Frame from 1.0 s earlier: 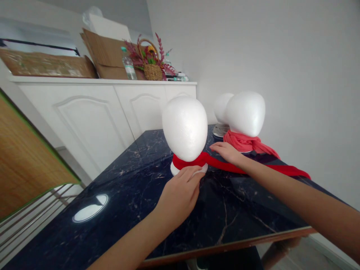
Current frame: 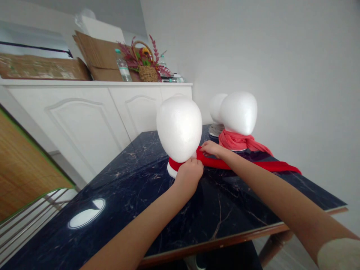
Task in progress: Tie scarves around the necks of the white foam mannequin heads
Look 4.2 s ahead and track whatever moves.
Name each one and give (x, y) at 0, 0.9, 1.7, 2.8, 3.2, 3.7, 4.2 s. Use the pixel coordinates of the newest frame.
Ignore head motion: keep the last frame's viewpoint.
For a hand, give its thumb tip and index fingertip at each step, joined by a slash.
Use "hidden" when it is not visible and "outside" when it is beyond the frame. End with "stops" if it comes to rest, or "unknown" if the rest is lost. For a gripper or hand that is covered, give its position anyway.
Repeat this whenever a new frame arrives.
bright red scarf: (213, 163) (212, 174) (205, 181) (196, 165) (195, 163) (194, 167) (209, 167)
left hand: (195, 167)/(197, 169) (189, 179)/(191, 178) (184, 179)/(187, 174) (132, 175)/(135, 177) (134, 159)/(137, 162) (146, 160)/(150, 162) (146, 165)/(151, 167)
right hand: (196, 148)/(198, 151) (197, 145)/(199, 142) (202, 168)/(195, 166) (217, 144)/(214, 146) (215, 151)/(212, 152) (211, 170)/(208, 167) (179, 172)/(177, 177)

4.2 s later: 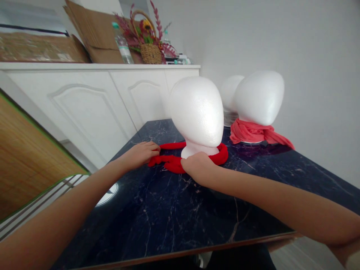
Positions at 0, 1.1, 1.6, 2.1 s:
white foam mannequin head: (197, 119) (202, 119) (174, 94) (126, 100)
bright red scarf: (217, 158) (240, 155) stops
left hand: (154, 156)/(159, 158) (196, 152)/(193, 138) unknown
right hand: (189, 165)/(186, 169) (251, 155)/(243, 144) (187, 141)/(191, 130) (136, 128)/(147, 116)

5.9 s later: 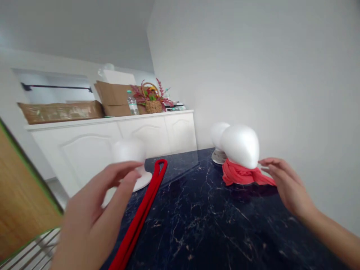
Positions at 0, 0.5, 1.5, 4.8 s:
white foam mannequin head: (240, 151) (242, 150) (186, 173) (88, 163)
coral pink scarf: (244, 175) (243, 174) (203, 212) (209, 191)
left hand: (151, 161)/(156, 159) (231, 150)/(232, 148) (172, 186)/(168, 175) (103, 197)/(95, 185)
right hand: (267, 167)/(263, 163) (265, 152)/(255, 151) (210, 183)/(205, 178) (212, 185)/(213, 186)

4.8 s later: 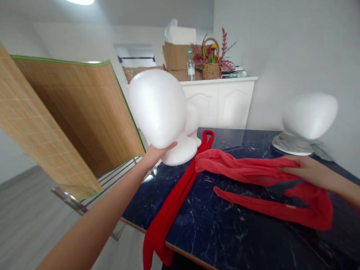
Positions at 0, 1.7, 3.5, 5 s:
white foam mannequin head: (161, 116) (165, 137) stops
coral pink scarf: (264, 172) (264, 227) (193, 175) (184, 168)
left hand: (177, 142)/(169, 132) (169, 161)/(166, 154) unknown
right hand: (277, 166)/(275, 168) (298, 264)/outside (205, 119)/(204, 121) (313, 121)/outside

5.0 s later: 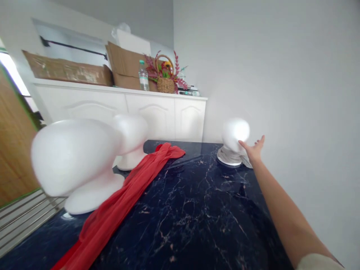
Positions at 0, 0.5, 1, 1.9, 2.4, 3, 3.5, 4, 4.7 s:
white foam mannequin head: (235, 140) (235, 138) (234, 129) (194, 182) (190, 189) stops
gray scarf: (234, 157) (228, 156) (225, 152) (235, 217) (219, 211) (220, 215) (219, 216) (212, 234) (212, 242)
right hand: (238, 140)/(261, 134) (229, 144)/(248, 137) (229, 137)/(254, 127) (181, 201)/(225, 175) (230, 180)/(224, 172) (206, 193)/(207, 196) (204, 182)/(202, 181) (203, 174)/(197, 173) (217, 223)/(195, 216)

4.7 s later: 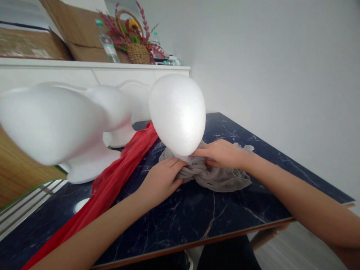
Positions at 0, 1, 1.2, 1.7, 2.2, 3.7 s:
gray scarf: (207, 174) (198, 184) (197, 186) (186, 173) (215, 148) (203, 147)
left hand: (180, 178)/(188, 167) (174, 195)/(179, 181) (174, 192)/(179, 183) (156, 183)/(161, 189) (141, 166)/(149, 168) unknown
right hand: (209, 160)/(190, 159) (218, 158)/(205, 146) (206, 173)/(187, 159) (218, 152)/(212, 155) (238, 139)/(230, 142) (218, 144)/(217, 146)

